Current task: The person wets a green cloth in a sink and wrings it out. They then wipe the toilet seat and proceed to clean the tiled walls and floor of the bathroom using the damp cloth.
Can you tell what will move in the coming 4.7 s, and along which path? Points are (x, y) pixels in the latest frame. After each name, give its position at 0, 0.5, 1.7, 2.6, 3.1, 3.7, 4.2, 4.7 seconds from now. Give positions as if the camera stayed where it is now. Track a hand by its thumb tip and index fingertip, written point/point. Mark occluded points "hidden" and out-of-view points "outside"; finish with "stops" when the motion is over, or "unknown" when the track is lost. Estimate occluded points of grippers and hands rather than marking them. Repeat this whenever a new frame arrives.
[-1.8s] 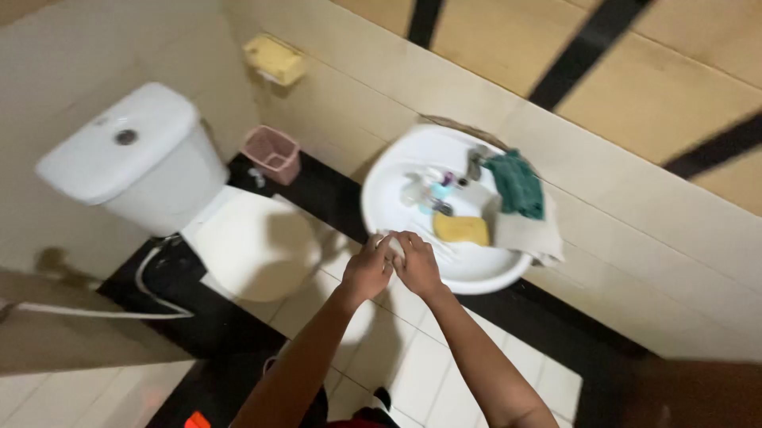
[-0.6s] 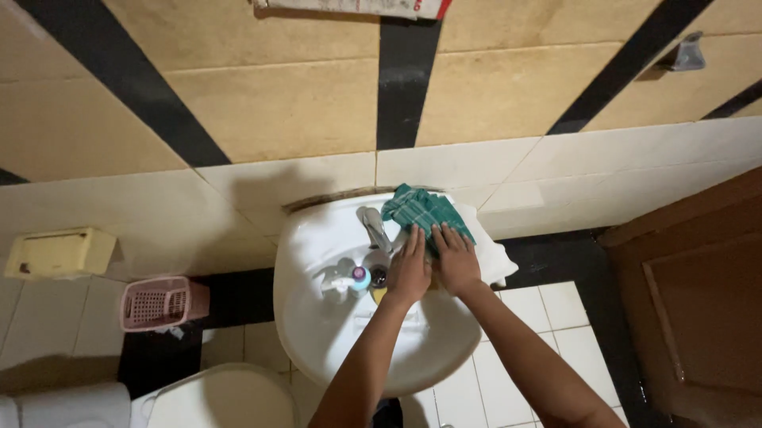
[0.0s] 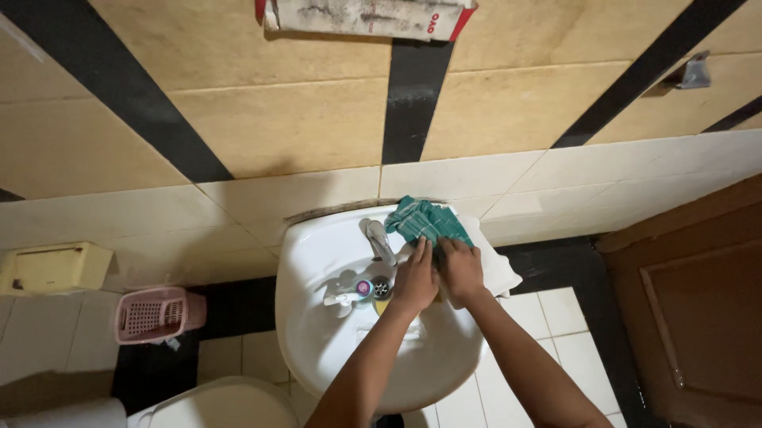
green plaid cloth: (426, 224) (481, 250) (488, 276) (699, 403) outside outside outside outside
left hand: (434, 272)/(427, 242) (472, 267)/(477, 229) (473, 276)/(487, 253) (733, 415)/(752, 418) outside outside outside outside
right hand: (435, 270)/(437, 243) (505, 277)/(497, 258) (507, 292)/(504, 283) outside outside outside outside outside

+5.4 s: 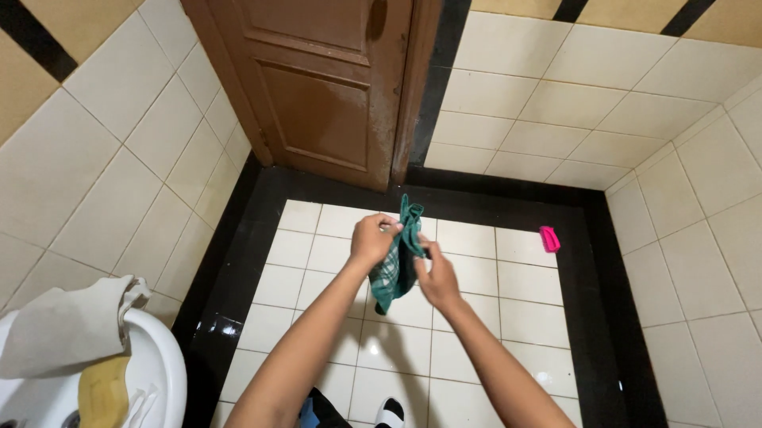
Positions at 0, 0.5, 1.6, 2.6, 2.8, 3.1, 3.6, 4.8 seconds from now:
green plaid cloth: (396, 259) (393, 256) (384, 257) (233, 282) (270, 266) (329, 263) (362, 238) (394, 238)
left hand: (401, 226)/(395, 224) (394, 236)/(400, 227) (383, 231)/(387, 222) (214, 273)/(214, 263) (253, 258)/(254, 249) (315, 239)/(324, 231) (344, 213)/(346, 205) (372, 222)/(392, 206)
right hand: (417, 257)/(420, 249) (422, 249)/(421, 231) (408, 250)/(399, 226) (258, 262)/(247, 257) (292, 254)/(283, 247) (351, 245)/(342, 242) (377, 267)/(379, 233) (410, 224)/(407, 195)

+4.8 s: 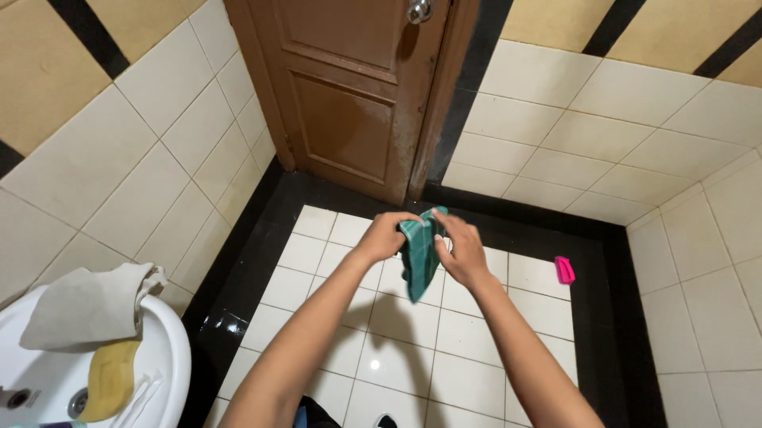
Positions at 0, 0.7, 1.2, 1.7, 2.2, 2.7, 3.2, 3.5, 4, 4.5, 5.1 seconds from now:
green plaid cloth: (419, 252) (407, 267) (392, 276) (397, 270) (393, 265) (395, 242) (373, 255) (243, 292) (120, 346) (145, 337) (98, 329)
left hand: (399, 235)/(419, 220) (394, 241)/(394, 232) (391, 236)/(406, 225) (382, 246)/(398, 236) (371, 243)/(391, 230) (387, 233)/(380, 201) (353, 239)/(348, 233) (225, 284)/(214, 281) (105, 357)/(93, 356) (101, 360)/(86, 369) (115, 330)/(102, 343)
right hand: (436, 239)/(435, 212) (423, 243)/(424, 239) (422, 236)/(415, 215) (405, 250)/(401, 231) (409, 242)/(409, 240) (437, 220)/(426, 206) (401, 218)/(396, 209) (271, 244)/(251, 234) (139, 296)/(118, 303) (111, 301)/(96, 306) (94, 306)/(80, 311)

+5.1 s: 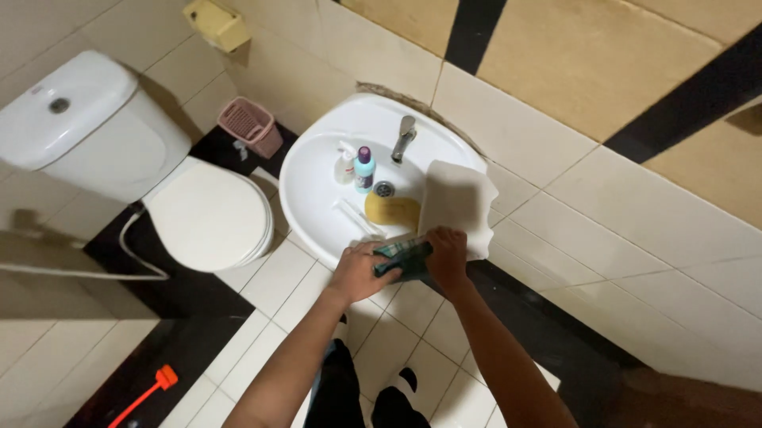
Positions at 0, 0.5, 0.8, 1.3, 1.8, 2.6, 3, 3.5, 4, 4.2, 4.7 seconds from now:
green plaid cloth: (404, 258) (408, 280) (409, 282) (411, 267) (390, 279) (384, 270) (389, 267) (401, 257) (408, 261) (398, 266) (322, 299)
left hand: (395, 278)/(389, 263) (398, 268)/(391, 242) (397, 267)/(397, 252) (398, 265)/(395, 253) (371, 246)/(380, 233) (369, 270)/(369, 249) (362, 225)/(365, 210) (375, 260)/(383, 253) (397, 280)/(391, 243) (386, 255)/(388, 240) (274, 292)/(271, 279)
right hand: (430, 248)/(425, 240) (434, 260)/(431, 252) (435, 276)/(432, 261) (427, 271)/(436, 266) (419, 241)/(413, 235) (405, 265)/(403, 254) (412, 215)/(410, 206) (417, 257)/(416, 249) (424, 268)/(419, 256) (419, 249)/(417, 240) (311, 272)/(301, 262)

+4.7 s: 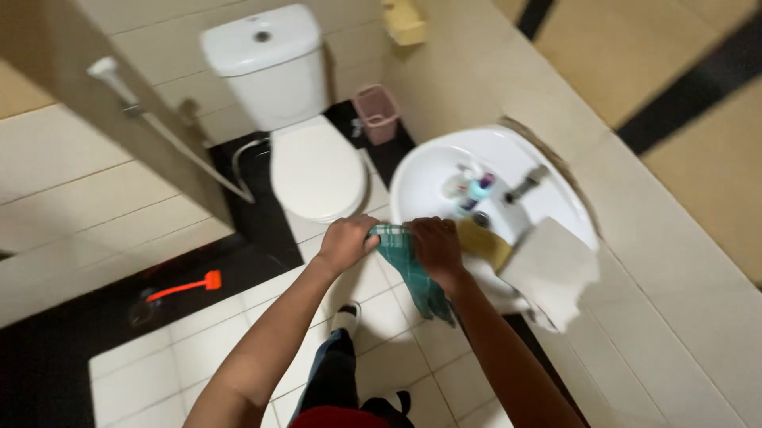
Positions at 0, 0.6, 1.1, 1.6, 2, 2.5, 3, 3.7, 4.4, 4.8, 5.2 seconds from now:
green plaid cloth: (411, 264) (250, 267) (208, 284) (238, 259) (267, 217) (283, 233) (297, 227) (293, 228) (314, 193) (315, 212) (314, 207)
left hand: (377, 240)/(378, 229) (235, 281)/(235, 274) (191, 280)/(194, 269) (227, 258)/(230, 253) (254, 215)/(258, 213) (284, 206)/(289, 196) (282, 231)/(284, 215) (282, 221)/(288, 206) (299, 187)/(308, 176) (315, 185)/(320, 168) (314, 176)/(315, 171)
right hand: (412, 239)/(407, 226) (289, 276)/(282, 270) (229, 263)/(225, 259) (253, 251)/(250, 248) (280, 224)/(280, 222) (315, 218)/(311, 207) (314, 239)/(310, 230) (312, 232)/(312, 222) (324, 198)/(324, 189) (327, 192)/(333, 172) (337, 188)/(338, 179)

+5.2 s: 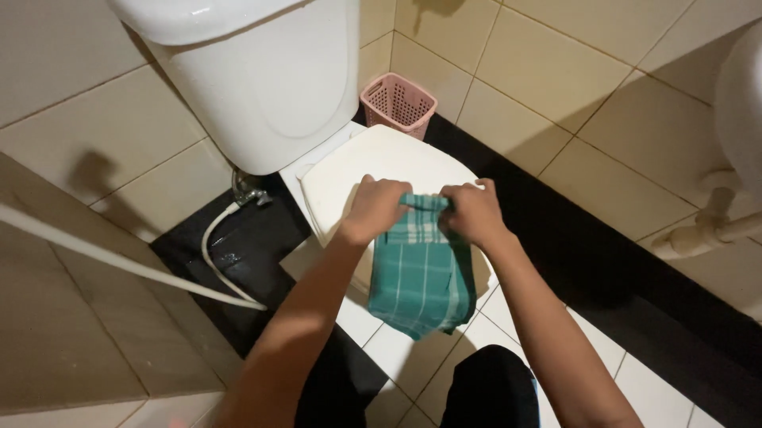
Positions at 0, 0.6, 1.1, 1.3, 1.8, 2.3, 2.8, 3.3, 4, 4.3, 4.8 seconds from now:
green plaid cloth: (420, 264) (418, 222) (409, 236) (409, 238) (408, 235) (404, 256) (422, 236) (445, 262) (587, 384) outside outside
left hand: (409, 209)/(407, 201) (404, 233)/(402, 223) (393, 212)/(393, 194) (395, 188)/(404, 167) (391, 219)/(388, 216) (395, 228)/(393, 212) (402, 240)/(402, 216) (420, 248)/(430, 239) (560, 395)/(563, 364) outside outside
right hand: (449, 220)/(444, 204) (435, 239)/(434, 221) (434, 212)/(430, 193) (443, 192)/(437, 173) (429, 234)/(426, 218) (427, 228)/(426, 210) (433, 246)/(435, 231) (439, 301)/(454, 230) (609, 408)/(612, 369) outside outside

